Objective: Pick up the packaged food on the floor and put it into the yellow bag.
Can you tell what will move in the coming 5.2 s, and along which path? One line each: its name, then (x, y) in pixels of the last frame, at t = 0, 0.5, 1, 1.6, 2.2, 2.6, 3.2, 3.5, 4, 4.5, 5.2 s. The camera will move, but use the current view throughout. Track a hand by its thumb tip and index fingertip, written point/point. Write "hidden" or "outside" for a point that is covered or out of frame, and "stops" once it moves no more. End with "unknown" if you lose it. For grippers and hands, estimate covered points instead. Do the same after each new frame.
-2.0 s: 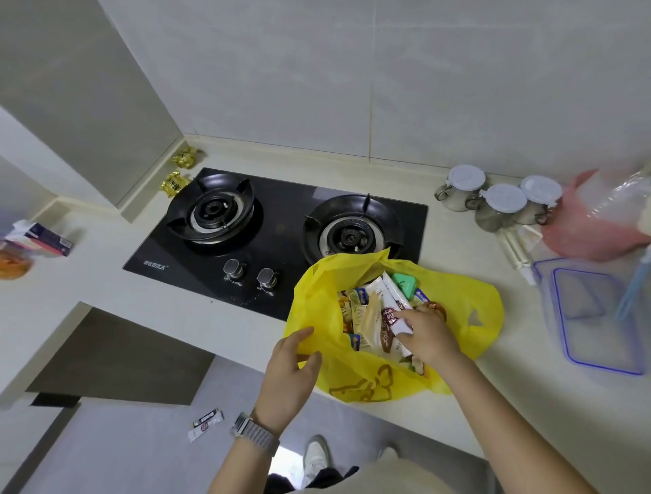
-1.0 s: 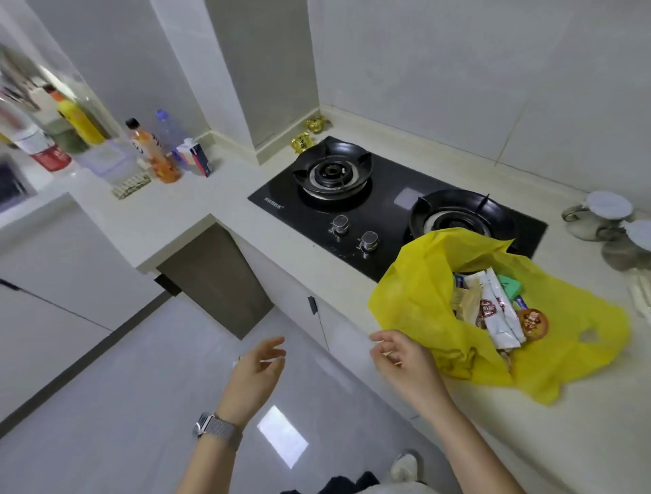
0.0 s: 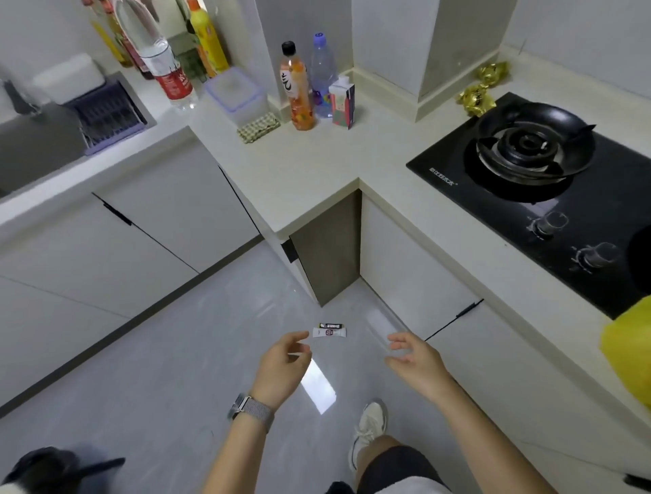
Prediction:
white snack packet with red logo: (330, 333) (330, 333) (330, 333) (330, 333) (328, 333) (324, 325) (312, 306) (310, 305) (313, 310) (315, 306) (304, 340)
black coffee stick packet: (331, 326) (331, 326) (331, 326) (331, 326) (331, 326) (327, 324) (318, 329) (318, 329) (328, 328) (329, 313) (352, 337)
left hand: (307, 349)/(311, 333) (287, 318)/(294, 311) (286, 315)/(295, 312) (303, 318)/(312, 320) (313, 314)/(317, 309) (306, 309)/(316, 307) (317, 305)/(309, 313) (312, 304)/(309, 305) (317, 312)/(312, 310) (313, 308)/(313, 306) (314, 351)/(317, 339)
right hand: (386, 360)/(387, 340) (349, 337)/(351, 326) (323, 352)/(324, 348) (321, 345)/(325, 339) (335, 336)/(338, 328) (328, 327)/(328, 330) (308, 318)/(306, 311) (317, 316)/(318, 317) (327, 335)/(335, 333) (330, 320)/(325, 321) (359, 345)/(342, 353)

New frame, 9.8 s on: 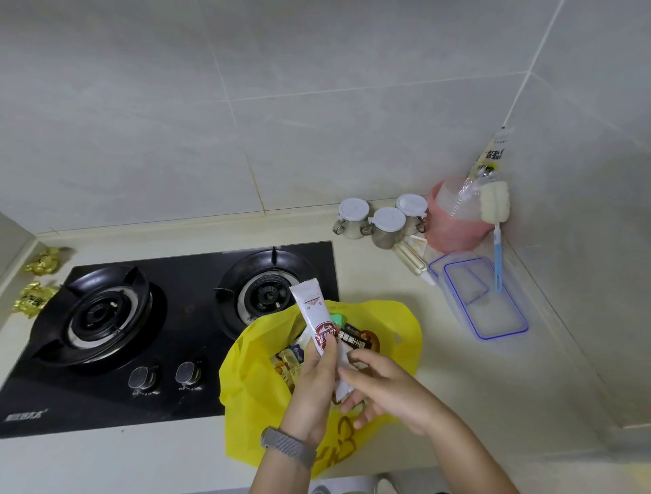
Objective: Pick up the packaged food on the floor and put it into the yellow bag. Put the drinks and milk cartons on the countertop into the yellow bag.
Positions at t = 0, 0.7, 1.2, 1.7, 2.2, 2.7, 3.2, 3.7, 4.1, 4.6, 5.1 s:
yellow bag: (310, 377) (310, 377) (322, 388) (328, 378) (366, 357) (360, 379) stops
white snack packet with red logo: (325, 336) (342, 354) (329, 356) (329, 356) (329, 356) (329, 356) (395, 362) stops
left hand: (337, 332)/(349, 328) (295, 359)/(299, 353) (269, 383)/(229, 379) (274, 357)/(280, 373) (289, 311)/(305, 304) (334, 351)/(340, 338) (369, 408)/(362, 354) (358, 342)/(355, 316) (362, 350)/(353, 318) (298, 408)/(280, 367) outside
right hand: (334, 366)/(334, 371) (371, 362)/(364, 363) (388, 324)/(411, 291) (396, 325)/(398, 329) (448, 312)/(462, 323) (389, 349)/(371, 332) (406, 379)/(408, 361) (422, 355)/(420, 338) (430, 351)/(424, 333) (387, 388)/(374, 371) outside

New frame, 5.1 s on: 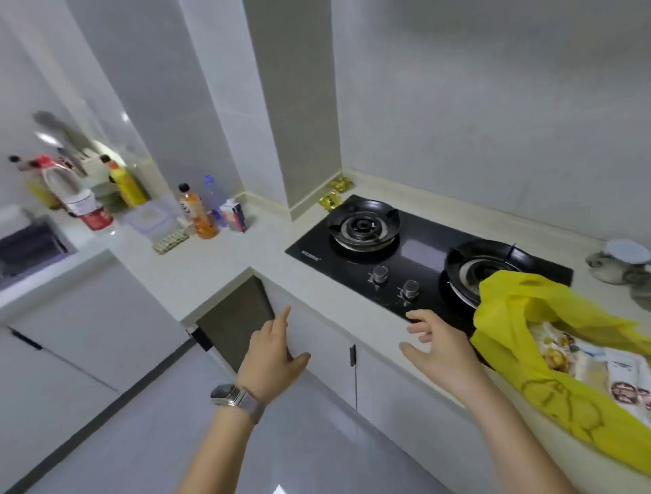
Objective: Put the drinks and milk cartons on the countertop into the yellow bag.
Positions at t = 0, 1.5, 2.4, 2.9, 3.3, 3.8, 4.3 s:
pink and blue milk carton: (234, 215) (234, 215) (234, 215) (229, 218) (199, 219) (179, 208) (165, 211)
left hand: (310, 348)/(289, 300) (166, 254)/(165, 247) (165, 231)/(166, 226) (170, 230)/(170, 224) (189, 226)/(178, 218) (185, 209)/(178, 203) (171, 204)/(171, 208)
right hand: (399, 345)/(404, 316) (218, 250)/(219, 242) (218, 214)/(236, 193) (218, 220)/(228, 211) (192, 216)/(198, 209) (167, 198)/(176, 196) (191, 208)/(189, 206)

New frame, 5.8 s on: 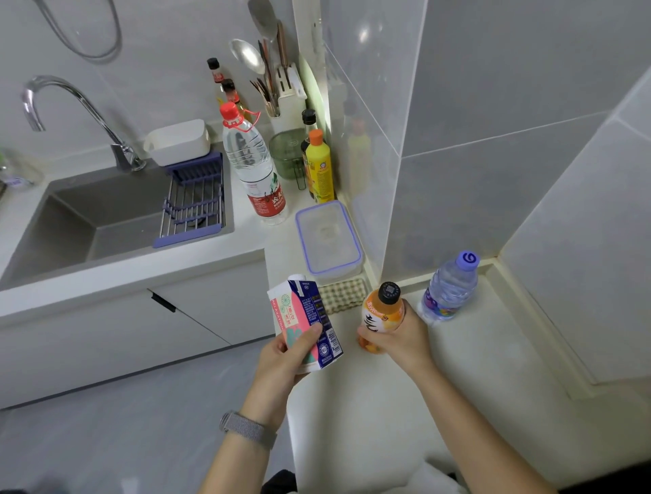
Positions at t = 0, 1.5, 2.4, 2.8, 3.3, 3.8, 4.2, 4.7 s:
pink and blue milk carton: (305, 325) (416, 490) hidden hidden hidden hidden hidden hidden
orange drink bottle: (379, 319) outside hidden hidden hidden hidden hidden hidden
left hand: (321, 330)/(324, 329) outside unknown
right hand: (359, 333)/(377, 311) outside unknown

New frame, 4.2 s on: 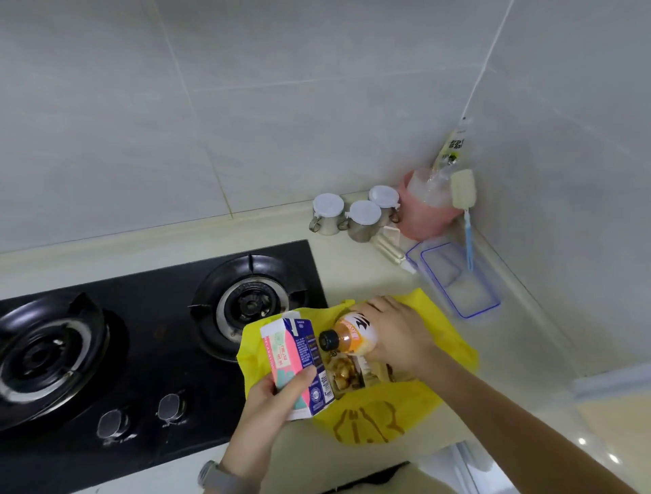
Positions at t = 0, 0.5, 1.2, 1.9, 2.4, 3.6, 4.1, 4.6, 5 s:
yellow bag: (358, 372) (358, 372) (367, 356) (373, 345) stops
pink and blue milk carton: (297, 367) (296, 363) (312, 355) (331, 359) (370, 326) (374, 335) (370, 311) stops
orange drink bottle: (361, 334) (349, 322) (350, 307) stops
left hand: (317, 375)/(314, 367) (317, 363)/(313, 358) (333, 356)/(327, 353) (362, 362)/(343, 352) (356, 366)/(340, 348) (300, 379)/(295, 350) (275, 428)/(278, 406) outside outside
right hand: (360, 353)/(350, 304) (346, 338)/(340, 296) (402, 293)/(406, 271) (405, 290)/(414, 270) (362, 334)/(368, 304) (373, 351)/(377, 307) (348, 358)/(334, 352) (261, 444)/(237, 430) outside

